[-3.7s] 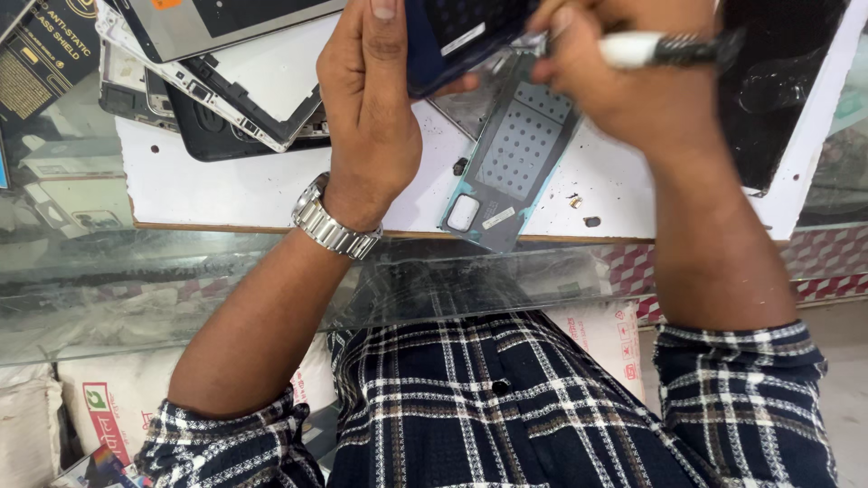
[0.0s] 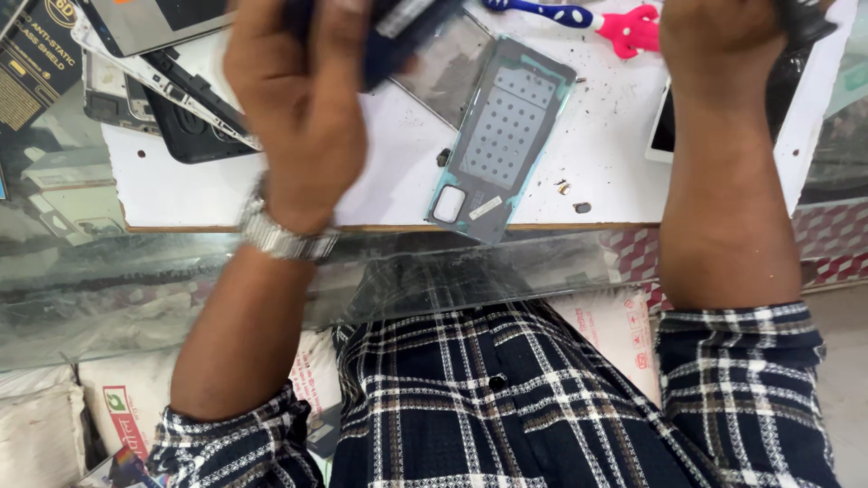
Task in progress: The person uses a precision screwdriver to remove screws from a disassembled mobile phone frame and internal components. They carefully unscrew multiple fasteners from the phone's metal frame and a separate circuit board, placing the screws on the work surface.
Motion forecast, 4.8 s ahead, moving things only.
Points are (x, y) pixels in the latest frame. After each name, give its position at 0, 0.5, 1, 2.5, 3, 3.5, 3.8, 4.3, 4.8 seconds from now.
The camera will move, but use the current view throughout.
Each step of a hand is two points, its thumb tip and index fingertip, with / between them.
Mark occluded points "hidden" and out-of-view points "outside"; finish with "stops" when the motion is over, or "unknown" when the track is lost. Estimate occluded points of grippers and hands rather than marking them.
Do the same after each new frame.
dark blue phone: (393, 24) (186, 17) (161, 26) stops
black and white precision screwdriver: hidden hidden (599, 33) hidden (532, 117) (535, 116) (554, 96) (561, 107) (562, 108)
white-edged metal phone frame: (445, 68) (445, 68) (480, 68) (478, 19) (454, 25) (459, 27) (449, 29) stops
left hand: (340, 9)/outside (220, 122)/(203, 67) (427, 109)/(457, 56) (449, 56)/outside (438, 36)/(419, 1) (442, 38)/(428, 0) (431, 44)/outside (432, 39)/(423, 1) (437, 46)/(426, 8)

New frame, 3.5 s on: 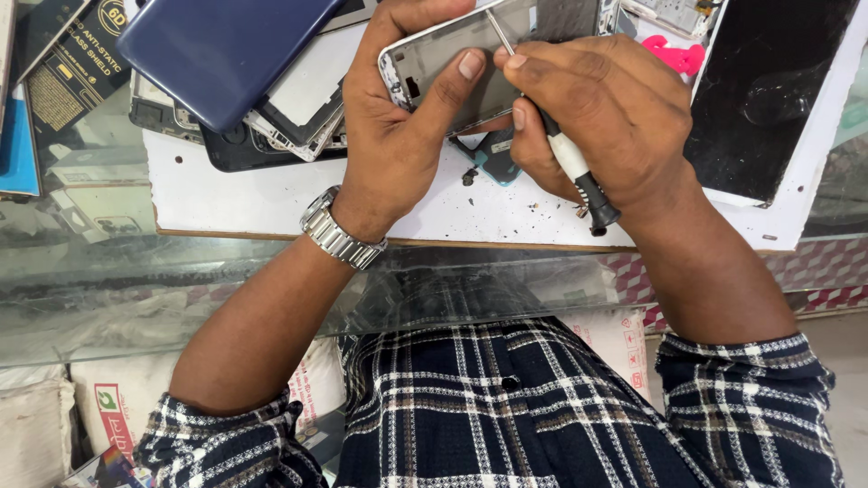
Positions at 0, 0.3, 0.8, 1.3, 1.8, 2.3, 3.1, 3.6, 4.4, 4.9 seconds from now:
black and white precision screwdriver: (559, 141) (577, 123) (583, 135) (584, 135) (586, 134) (606, 116) (594, 137) (562, 156) (598, 126) (567, 143)
left hand: (474, 65)/(463, 30) (465, 70)/(457, 19) (467, 66)/(460, 31) (471, 72)/(462, 37) (465, 85)/(457, 43) (466, 91)/(458, 33) (479, 92)/(470, 26) (485, 89)/(472, 30) (474, 88)/(468, 19) (481, 96)/(469, 27)
right hand: (533, 85)/(519, 63) (554, 67)/(536, 47) (568, 76)/(544, 54) (559, 79)/(539, 62) (555, 81)/(530, 64) (576, 51)/(543, 43) (565, 75)/(541, 62) (546, 89)/(520, 77) (576, 59)/(543, 50) (534, 89)/(507, 82)

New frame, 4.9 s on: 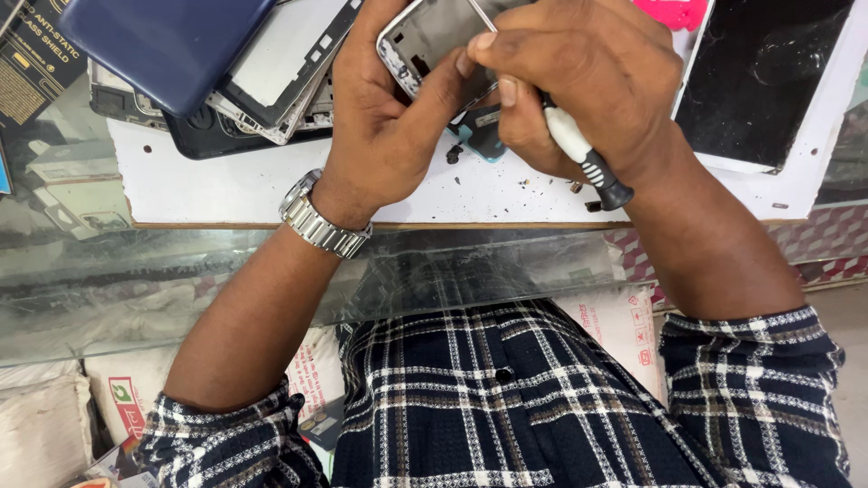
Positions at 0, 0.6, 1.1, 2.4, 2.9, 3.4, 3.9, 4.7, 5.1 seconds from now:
black and white precision screwdriver: (557, 122) (541, 146) (562, 114) (567, 114) (592, 93) (601, 88) (558, 127) (532, 133) (569, 111)
white-edged metal phone frame: (464, 24) (491, 36) (467, 48) (466, 56) (466, 57) (465, 58) (454, 74) (468, 54) (469, 57)
left hand: (465, 73)/outside (476, 108)/(464, 6) (412, 54)/(473, 6) (392, 17)/(444, 2) (388, 19)/(459, 1) (393, 20)/(466, 7) (416, 19)/(470, 23) (421, 28)/(444, 61) (415, 26)/(443, 61)
right hand: (521, 63)/(488, 56) (491, 97)/(475, 93) (504, 82)/(485, 92) (553, 44)/(527, 50) (550, 41)/(511, 38) (554, 37)/(513, 34) (516, 71)/(478, 73) (489, 110)/(475, 123) (507, 97)/(497, 112)

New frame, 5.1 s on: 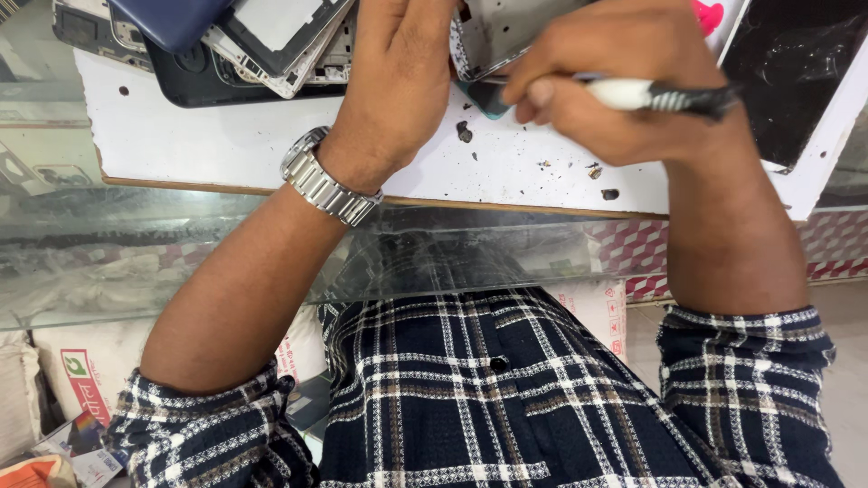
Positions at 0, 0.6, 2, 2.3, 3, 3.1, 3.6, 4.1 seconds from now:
black and white precision screwdriver: (608, 92) (597, 96) hidden (636, 51) (583, 83) (585, 80) (607, 59) (635, 21)
white-edged metal phone frame: (499, 24) (500, 26) outside outside (457, 5) (458, 6) (411, 4) (416, 4)
left hand: outside/(468, 27) outside/(471, 34) (485, 8)/outside outside/(459, 24) outside/(445, 40) outside/(445, 42) outside/(471, 4) outside/(477, 2)

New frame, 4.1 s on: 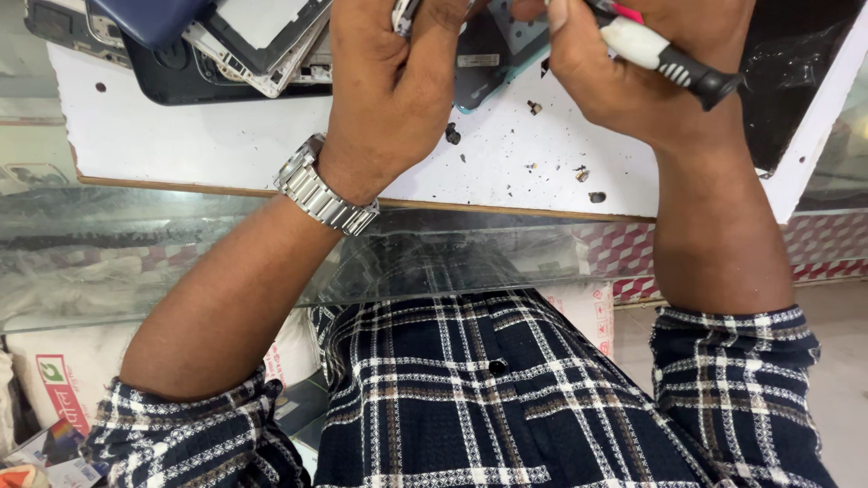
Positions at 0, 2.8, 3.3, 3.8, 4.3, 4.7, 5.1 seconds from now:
black and white precision screwdriver: (624, 34) (768, 18) hidden hidden hidden (623, 113) (567, 162)
white-edged metal phone frame: (410, 14) (407, 16) (418, 13) (497, 11) (431, 4) (311, 26) (323, 34)
left hand: outside/(469, 12) outside outside (477, 6)/outside (506, 142)/(473, 23) (266, 98)/(437, 10) (257, 113)/(456, 3)
right hand: (531, 39)/(506, 42) outside/(665, 14) unknown

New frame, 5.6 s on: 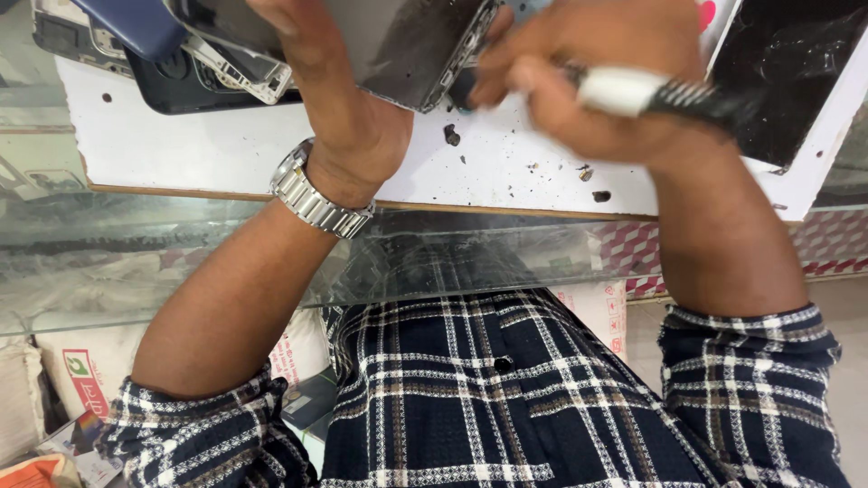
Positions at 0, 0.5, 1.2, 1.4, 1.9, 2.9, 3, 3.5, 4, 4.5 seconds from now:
black and white precision screwdriver: (604, 88) (574, 94) (595, 76) (639, 42) (660, 40) (557, 129) (568, 121) (557, 136) (575, 136) (596, 99)
white-edged metal phone frame: (369, 30) (392, 37) (391, 44) (395, 44) (405, 49) (391, 47) stops
left hand: (387, 52)/outside (400, 47)/outside (372, 24)/outside (385, 31)/outside (402, 38)/outside (378, 39)/(470, 18) (363, 25)/(462, 5) (395, 38)/(459, 10) (420, 37)/outside (364, 16)/outside
right hand: (501, 63)/(476, 75) (483, 93)/(470, 103) (519, 33)/(511, 50) (558, 29)/(530, 37) (576, 33)/(551, 41) (480, 116)/(471, 125) (487, 113)/(474, 119) (474, 135)/(466, 134) (500, 123)/(489, 131) (524, 70)/(511, 82)

